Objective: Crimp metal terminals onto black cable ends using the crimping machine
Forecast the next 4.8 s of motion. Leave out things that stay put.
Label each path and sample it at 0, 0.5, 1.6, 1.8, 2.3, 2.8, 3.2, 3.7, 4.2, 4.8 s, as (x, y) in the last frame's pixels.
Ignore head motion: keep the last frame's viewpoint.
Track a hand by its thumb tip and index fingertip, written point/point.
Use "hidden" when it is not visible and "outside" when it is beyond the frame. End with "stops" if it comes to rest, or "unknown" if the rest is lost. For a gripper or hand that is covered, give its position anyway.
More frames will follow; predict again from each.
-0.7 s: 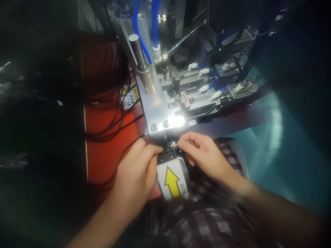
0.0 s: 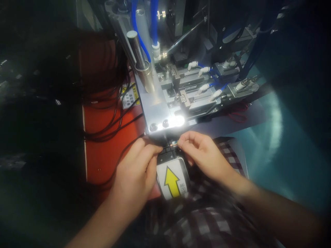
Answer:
right hand: (177, 143)/(180, 149) (180, 140)/(182, 144) (179, 142)/(179, 146) (179, 141)/(179, 146) (178, 141)/(179, 147) (179, 139)/(180, 146) (177, 140)/(178, 145) (178, 140)/(178, 146) (176, 142)/(174, 145) (179, 140)/(180, 147)

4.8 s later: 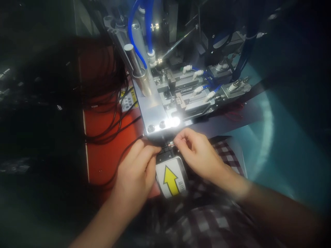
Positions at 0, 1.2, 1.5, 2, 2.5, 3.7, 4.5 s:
black cable with stripped end: (164, 148) (163, 147) (161, 149) (161, 150) (159, 148) (158, 149) (154, 151)
left hand: (152, 154)/(161, 153) (151, 155)/(159, 149) (147, 156)/(157, 151) (143, 161)/(157, 153) (137, 159)/(150, 153) (140, 158)/(152, 154) (132, 166)/(151, 153)
right hand: (177, 140)/(177, 147) (173, 139)/(174, 145) (174, 140)/(176, 146) (175, 138)/(178, 147) (175, 140)/(178, 146) (174, 140)/(177, 147) (170, 146)/(175, 146)

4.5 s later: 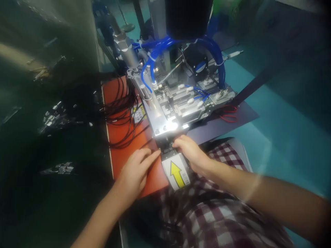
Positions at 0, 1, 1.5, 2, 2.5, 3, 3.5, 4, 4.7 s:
black cable with stripped end: (161, 150) (158, 153) (151, 142) (147, 137) (148, 137) (145, 139) (141, 143) stops
black cable with stripped end: hidden hidden hidden hidden hidden (181, 236) (183, 226) (199, 212) (190, 183)
left hand: (146, 163)/(159, 152) (145, 160)/(155, 156) (143, 149)/(151, 147) (141, 140)/(148, 140) (143, 138)/(149, 140) (144, 139)/(145, 140) (175, 220)/(175, 231) (198, 215)/(199, 210) (191, 183)/(188, 189)
right hand: (173, 145)/(177, 145) (177, 142)/(181, 148) (206, 152)/(211, 160) (198, 189)/(205, 195) (197, 192)/(205, 197) outside/(184, 233) (197, 226)/(198, 230) (202, 214)/(205, 214) (195, 182)/(194, 178)

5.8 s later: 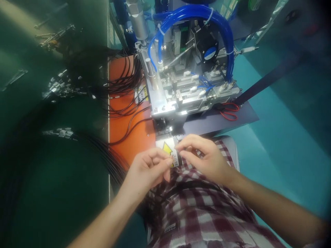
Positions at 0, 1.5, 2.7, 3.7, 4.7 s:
black cable with stripped end: (173, 156) (174, 156) (169, 139) (167, 142) (174, 154)
left hand: (175, 160)/(171, 164) (173, 157)/(172, 157) (170, 136)/(169, 139) (169, 142)/(163, 148) (178, 156)/(171, 157)
right hand: (182, 151)/(176, 152) (184, 158)/(180, 159) (170, 136)/(172, 142) (169, 141)/(171, 143) (175, 151)/(176, 155)

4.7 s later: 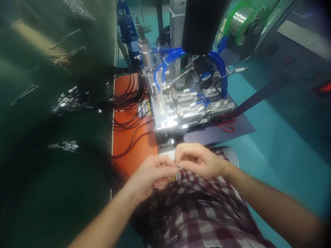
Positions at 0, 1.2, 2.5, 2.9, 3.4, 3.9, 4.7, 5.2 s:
black cable with stripped end: (177, 169) (172, 159) (173, 159) (174, 159) (173, 160) (175, 163) (174, 159) (170, 155)
left hand: (182, 171)/(175, 171) (175, 156)/(169, 161) (176, 157)/(171, 160) (176, 159)/(172, 163) (175, 158)/(171, 162) (178, 163)/(173, 167) (175, 158)/(172, 163) (174, 156)/(172, 161)
right hand: (179, 166)/(180, 170) (173, 159)/(176, 162) (174, 160)/(177, 162) (174, 159)/(177, 162) (174, 158)/(177, 162) (176, 161)/(178, 164) (178, 157)/(180, 164) (173, 153)/(173, 159)

